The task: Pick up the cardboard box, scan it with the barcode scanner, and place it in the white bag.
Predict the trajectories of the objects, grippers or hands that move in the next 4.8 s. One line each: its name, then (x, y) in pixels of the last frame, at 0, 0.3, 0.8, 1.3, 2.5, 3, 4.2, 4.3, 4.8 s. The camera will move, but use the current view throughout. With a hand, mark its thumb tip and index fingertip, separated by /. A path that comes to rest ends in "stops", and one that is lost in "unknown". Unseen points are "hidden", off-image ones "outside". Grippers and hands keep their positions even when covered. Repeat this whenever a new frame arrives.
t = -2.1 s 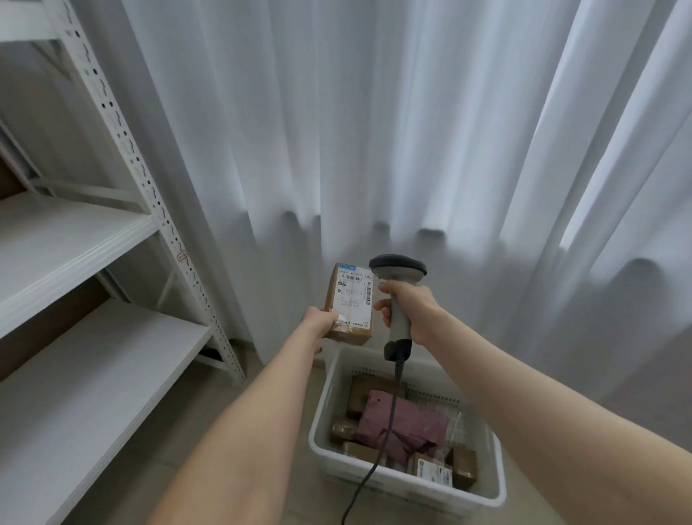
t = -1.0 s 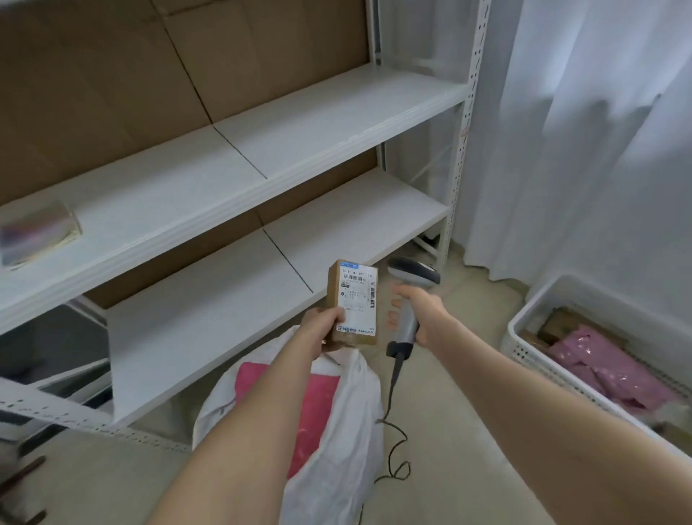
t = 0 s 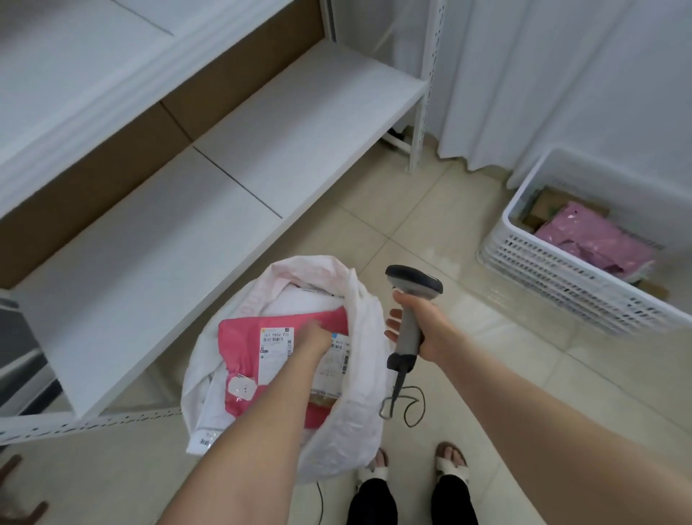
gray corded barcode scanner: (410, 314) (515, 259) outside outside (591, 227) (576, 251) outside outside outside
brown cardboard box with clear tape: (544, 250) (544, 250) (544, 250) (544, 250) (544, 250) (547, 250) (673, 116) outside outside
dusty pink express bag: (595, 239) (595, 239) (595, 239) (595, 239) (613, 223) (602, 236) stops
left hand: (323, 336)/(328, 333) (429, 240)/(423, 229) outside outside (566, 218)/(564, 219) (529, 239)/(530, 244) (649, 84)/(625, 112) (675, 48)/(642, 87) outside
right hand: (388, 298)/(393, 304) (494, 236)/(494, 242) outside outside (581, 221)/(578, 223) (568, 245)/(562, 247) outside/(691, 149) outside outside

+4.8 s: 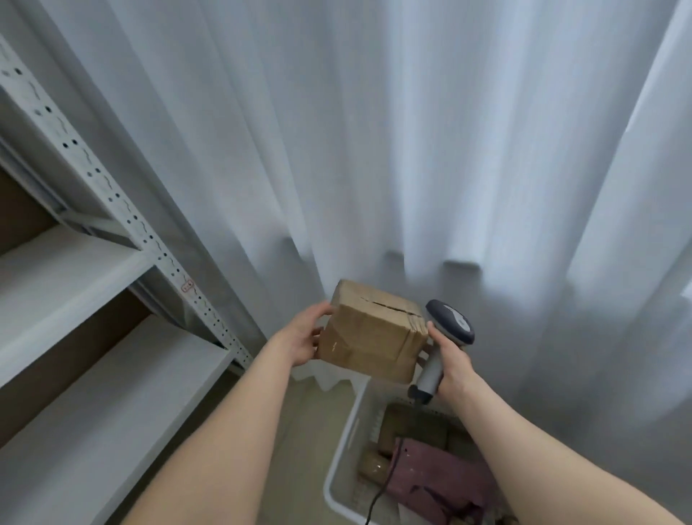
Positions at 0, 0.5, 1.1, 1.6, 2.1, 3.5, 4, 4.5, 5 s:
gray corded barcode scanner: (441, 349) (392, 356) (364, 401) (423, 456) (407, 518) outside outside outside outside
brown cardboard box with clear tape: (372, 331) (306, 344) (273, 398) (300, 419) (291, 433) outside outside outside outside
left hand: (339, 313)/(342, 317) (292, 312)/(292, 303) (260, 374)/(282, 383) (303, 431)/(280, 377) (300, 440)/(268, 388) outside outside outside outside
right hand: (422, 325)/(424, 332) (368, 333)/(377, 337) (328, 374)/(344, 365) (385, 430)/(395, 418) (366, 512)/(367, 495) outside outside outside outside

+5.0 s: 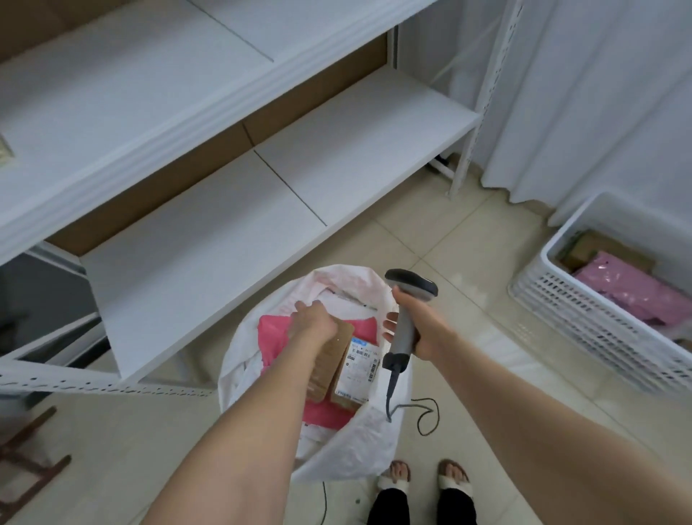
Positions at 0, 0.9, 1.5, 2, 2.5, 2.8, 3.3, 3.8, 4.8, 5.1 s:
gray corded barcode scanner: (405, 316) outside outside outside outside outside outside outside outside outside
cardboard box with red-printed tape: (663, 340) (663, 340) (663, 340) (663, 340) (661, 341) (659, 328) outside outside outside outside
left hand: (328, 320)/(318, 309) outside outside (682, 265)/(669, 269) (675, 325)/(656, 323) (658, 315)/(652, 318) outside/(676, 240) outside outside outside
right hand: (387, 291)/(388, 304) outside outside outside (688, 340)/(681, 341) (689, 325)/(685, 324) outside outside outside outside

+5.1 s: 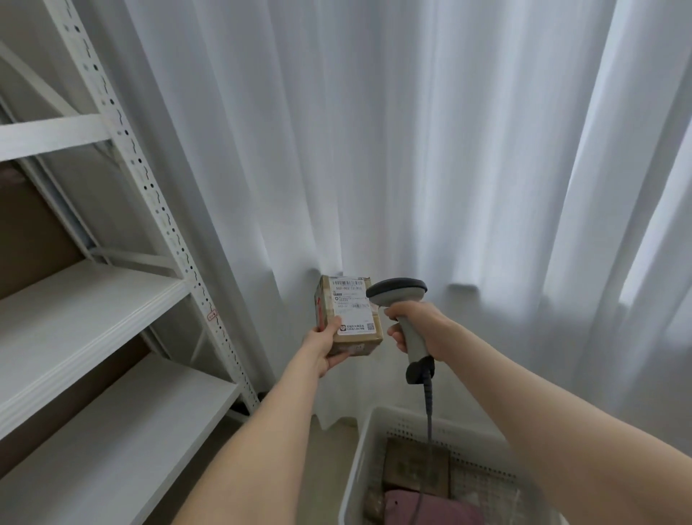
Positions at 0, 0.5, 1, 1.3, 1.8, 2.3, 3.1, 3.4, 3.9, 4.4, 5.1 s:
gray corded barcode scanner: (407, 320) (391, 326) (386, 330) (383, 338) (401, 368) outside outside outside outside outside outside
cardboard box with red-printed tape: (348, 314) (329, 320) (326, 327) (325, 333) (336, 353) (304, 490) outside outside outside outside outside
left hand: (342, 320)/(337, 327) (322, 323)/(320, 332) (319, 329)/(319, 338) (318, 335)/(318, 344) (326, 354)/(328, 369) (297, 511)/(289, 509) outside outside outside outside outside
right hand: (387, 316)/(389, 320) (369, 323)/(370, 326) (365, 330)/(368, 330) (361, 337)/(364, 339) (371, 352)/(379, 361) outside outside outside outside outside outside

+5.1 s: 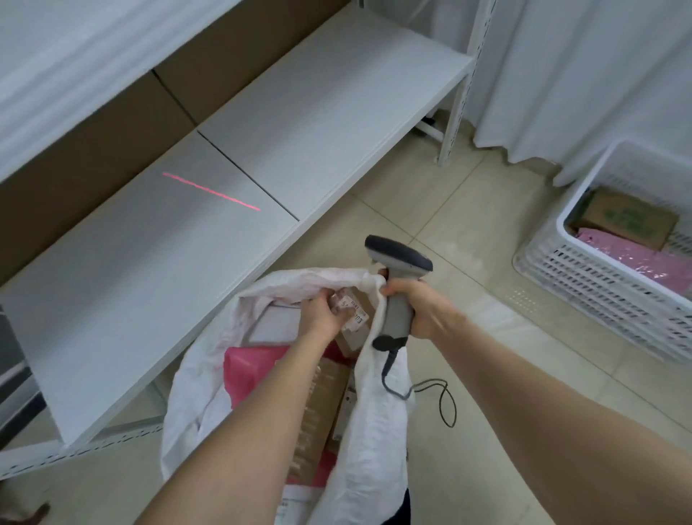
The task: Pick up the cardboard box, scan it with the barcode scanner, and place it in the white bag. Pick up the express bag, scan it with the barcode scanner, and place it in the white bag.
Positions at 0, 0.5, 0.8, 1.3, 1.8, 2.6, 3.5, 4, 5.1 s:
gray corded barcode scanner: (397, 288) (387, 300) (389, 306) (413, 322) (449, 342) outside outside outside outside
cardboard box with red-printed tape: (353, 317) (354, 315) (354, 332) (366, 338) (376, 347) hidden hidden hidden hidden
dusty pink express bag: (638, 260) (638, 260) (638, 260) (638, 260) (638, 260) (638, 260) (638, 260) (638, 260) outside
left hand: (351, 307)/(339, 297) (342, 334)/(351, 320) (337, 350)/(341, 345) (346, 357)/(342, 356) (353, 350)/(352, 340) outside outside outside outside
right hand: (378, 295)/(379, 287) (368, 304)/(369, 298) (368, 309)/(375, 302) (391, 324)/(398, 313) (424, 350)/(428, 332) outside outside outside outside

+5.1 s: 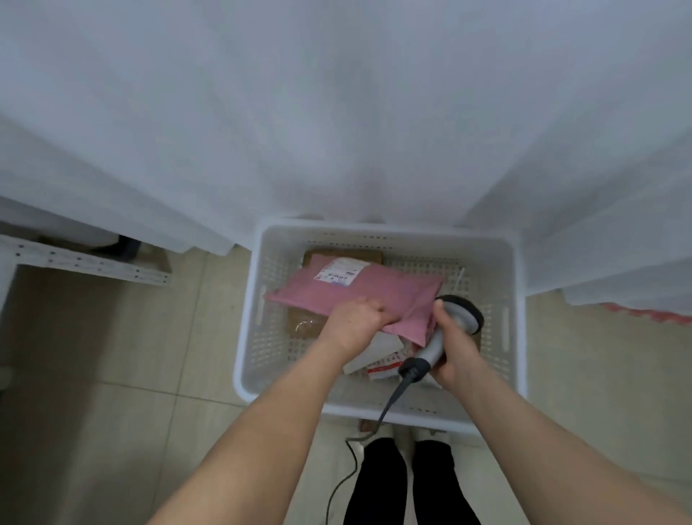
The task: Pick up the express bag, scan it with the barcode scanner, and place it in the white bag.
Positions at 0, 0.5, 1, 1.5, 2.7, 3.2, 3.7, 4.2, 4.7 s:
gray corded barcode scanner: (444, 336) (464, 256) hidden hidden hidden hidden hidden hidden hidden
dusty pink express bag: (357, 294) (362, 227) hidden hidden hidden hidden hidden hidden hidden
left hand: (377, 319)/(402, 310) (332, 279)/(350, 218) unknown
right hand: (429, 301)/(416, 318) (401, 275)/(410, 255) unknown

